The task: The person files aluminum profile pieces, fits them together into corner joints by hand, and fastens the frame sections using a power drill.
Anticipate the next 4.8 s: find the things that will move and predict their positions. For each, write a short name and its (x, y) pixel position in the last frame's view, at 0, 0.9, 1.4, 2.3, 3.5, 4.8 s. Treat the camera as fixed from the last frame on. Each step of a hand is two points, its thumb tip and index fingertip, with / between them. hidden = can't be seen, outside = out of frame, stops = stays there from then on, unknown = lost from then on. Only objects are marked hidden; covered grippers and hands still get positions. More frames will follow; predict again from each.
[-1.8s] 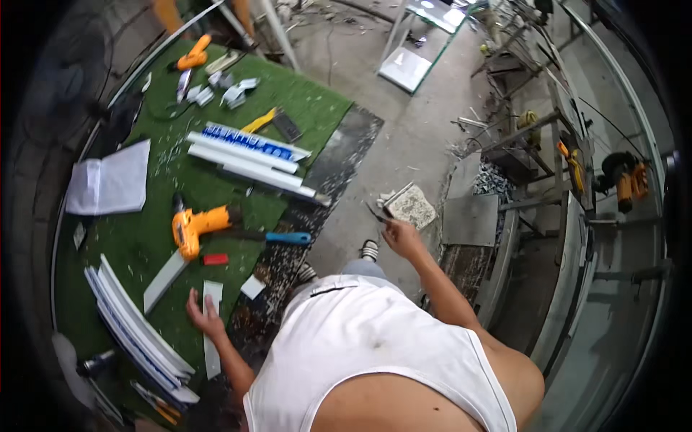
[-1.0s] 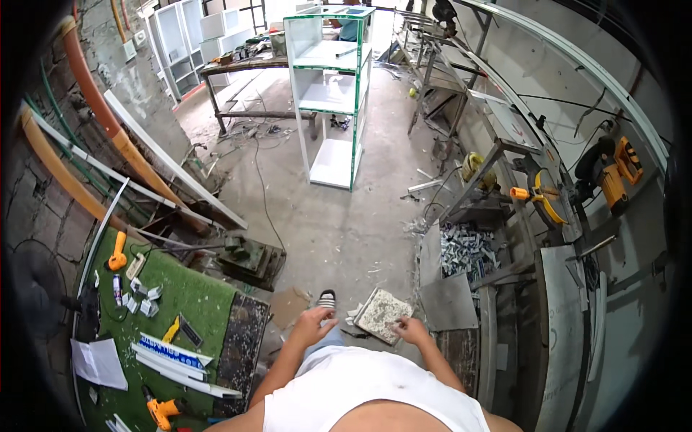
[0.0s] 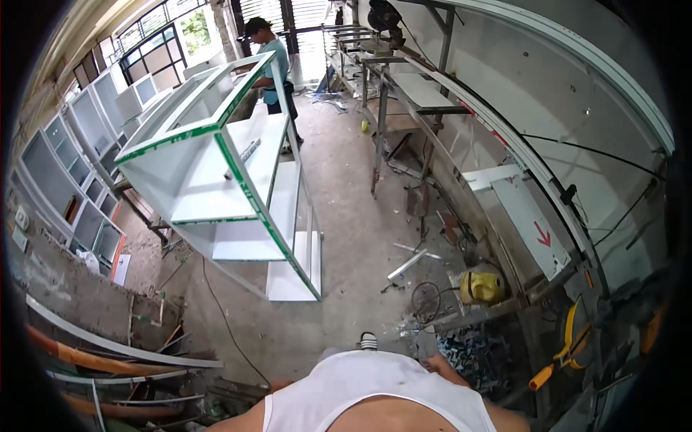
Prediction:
small dark metal hand tool: hidden hidden (357, 144) (315, 107) hidden hidden
left hand: (297, 376)/(298, 373) (321, 235)/(319, 238) (320, 187)/(318, 187) (281, 137)/(280, 143) (265, 120)/(262, 122) (287, 108)/(290, 112)
right hand: (417, 356)/(418, 357) (383, 200)/(383, 203) (356, 145)/(357, 148) (313, 108)/(315, 110) (243, 67)/(243, 68) (240, 73)/(239, 74)

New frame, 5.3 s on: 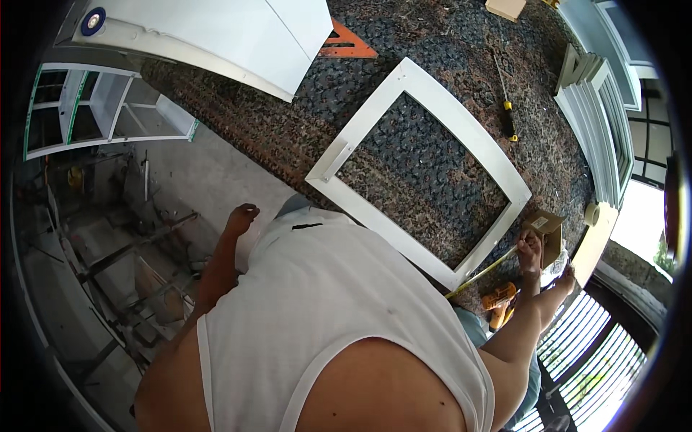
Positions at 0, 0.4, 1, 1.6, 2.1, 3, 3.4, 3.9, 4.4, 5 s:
bunch of silver rivets: hidden hidden (209, 254) (195, 215) (199, 183) (189, 165) (190, 167) (198, 167) stops
left hand: (255, 212)/(255, 210) (259, 200)/(265, 199) (214, 235)/(226, 237) (198, 200)/(201, 206) (206, 168)/(205, 176) (200, 155)/(196, 163) (201, 155)/(197, 163) (207, 154)/(206, 162) (207, 160)/(205, 167) (208, 160)/(206, 169)
right hand: (584, 238)/(588, 232) (597, 215)/(599, 202) (208, 261)/(204, 259) (271, 197)/(293, 174) (301, 173)/(338, 168) (306, 166)/(342, 166) (311, 174)/(346, 175) (317, 183)/(341, 174) (305, 167)/(329, 159) (308, 171)/(318, 158)

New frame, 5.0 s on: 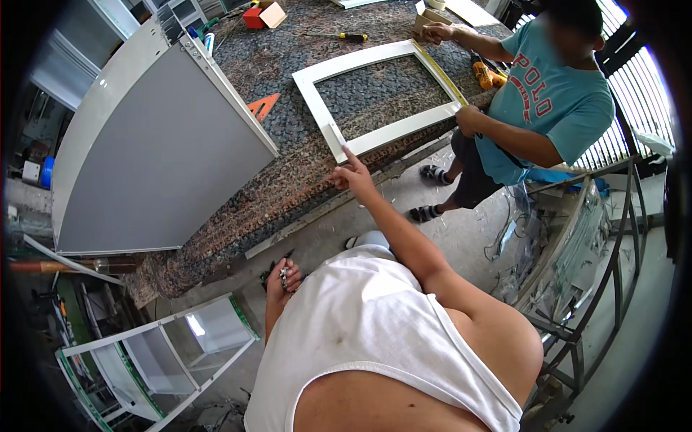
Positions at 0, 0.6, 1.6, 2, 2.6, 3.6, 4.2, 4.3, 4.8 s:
bunch of silver rivets: (285, 275) (286, 274) (290, 278) (288, 278) (264, 328) outside outside outside outside
left hand: (281, 261)/(287, 265) (281, 258)/(288, 263) (286, 263)/(292, 266) (284, 266)/(291, 268) (254, 319)/(259, 315) outside outside outside outside
right hand: (336, 173)/(330, 165) (335, 196)/(328, 188) (329, 168)/(334, 144) (291, 115)/(274, 121) (265, 301)/(274, 312) outside outside outside outside

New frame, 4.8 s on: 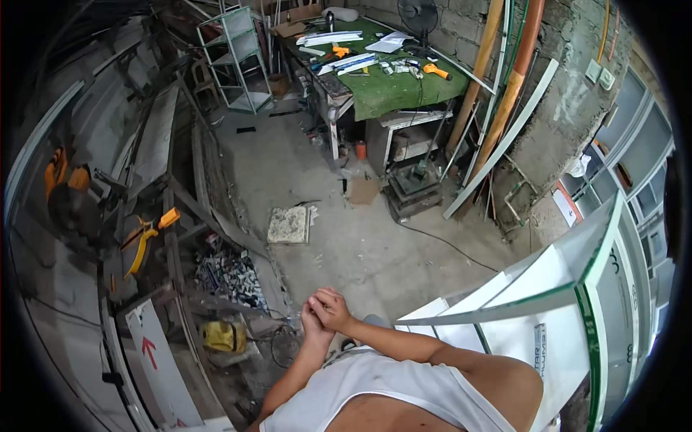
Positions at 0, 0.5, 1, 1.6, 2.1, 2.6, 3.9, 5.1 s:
bunch of silver rivets: (281, 330) (246, 213) (235, 145) (243, 84) (285, 63) (321, 49) stops
left hand: (306, 295)/(313, 293) (274, 177)/(278, 178) (234, 145)/(234, 145) (242, 85)/(242, 84) (321, 51)/(320, 56) (321, 39)/(325, 38) (302, 33)/(304, 31) (292, 25)/(296, 23)
right hand: (309, 302)/(308, 305) (266, 173)/(268, 176) (269, 131)/(271, 134) (284, 85)/(284, 88) (294, 60)/(295, 62) (295, 51)/(296, 54) (298, 33)/(304, 33) (286, 41)/(293, 45)

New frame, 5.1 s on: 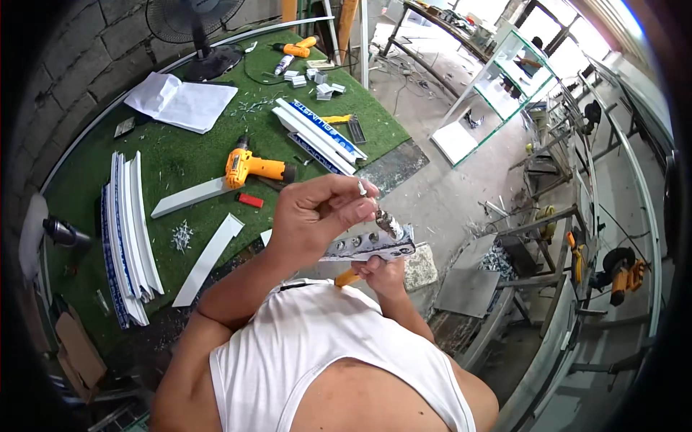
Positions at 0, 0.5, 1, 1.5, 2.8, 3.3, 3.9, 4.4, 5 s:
hand rivet gun with orange handles: (357, 248) (354, 249) (347, 257) (364, 245) (266, 247) (260, 247) (257, 250) (249, 250) (256, 254)
single silver rivet: (362, 189) (351, 201) (351, 220) (432, 202) hidden hidden hidden hidden hidden
white mitred aluminum profile: (206, 259) (206, 259) (206, 259) (206, 259) (200, 270) (193, 271) (174, 282) stops
left hand: (365, 218)/(368, 190) (358, 214)/(354, 197) (348, 234)/(347, 228) (304, 271)/(303, 248) (257, 245)/(243, 225) (258, 246)/(245, 226) (285, 289)/(296, 291) (281, 291)/(292, 294) (280, 285)/(293, 293)
right hand: (367, 260)/(364, 236) (367, 258)/(361, 233) (358, 267)/(361, 247) (391, 265)/(379, 236) (255, 235)/(259, 210) (257, 236)/(261, 214) (254, 239)/(265, 215) (267, 256)/(267, 234) (266, 269)/(271, 245)

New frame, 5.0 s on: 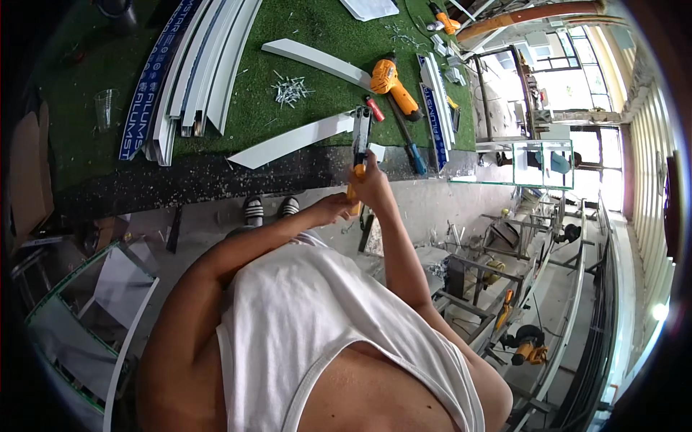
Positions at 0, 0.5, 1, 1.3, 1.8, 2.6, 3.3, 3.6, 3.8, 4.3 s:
hand rivet gun with orange handles: (360, 158) (359, 159) (357, 160) (359, 158) (356, 158) (352, 155) (348, 160) (349, 157) (353, 155) (346, 163)
left hand: (354, 196)/(352, 208) (357, 201)/(353, 217) (348, 200)/(343, 215) (351, 197)/(343, 215) (352, 204)/(346, 219) (349, 209)/(335, 219) (349, 216)/(335, 217) (343, 204)/(332, 214) (335, 200)/(325, 214) (356, 217)/(340, 220)
right hand: (352, 175)/(366, 157) (357, 175)/(370, 154) (351, 177)/(361, 171) (363, 171)/(367, 163) (348, 171)/(352, 176) (339, 171)/(339, 173) (342, 171)/(334, 177) (337, 175)/(341, 177) (367, 171)/(372, 164) (337, 180)/(338, 178)

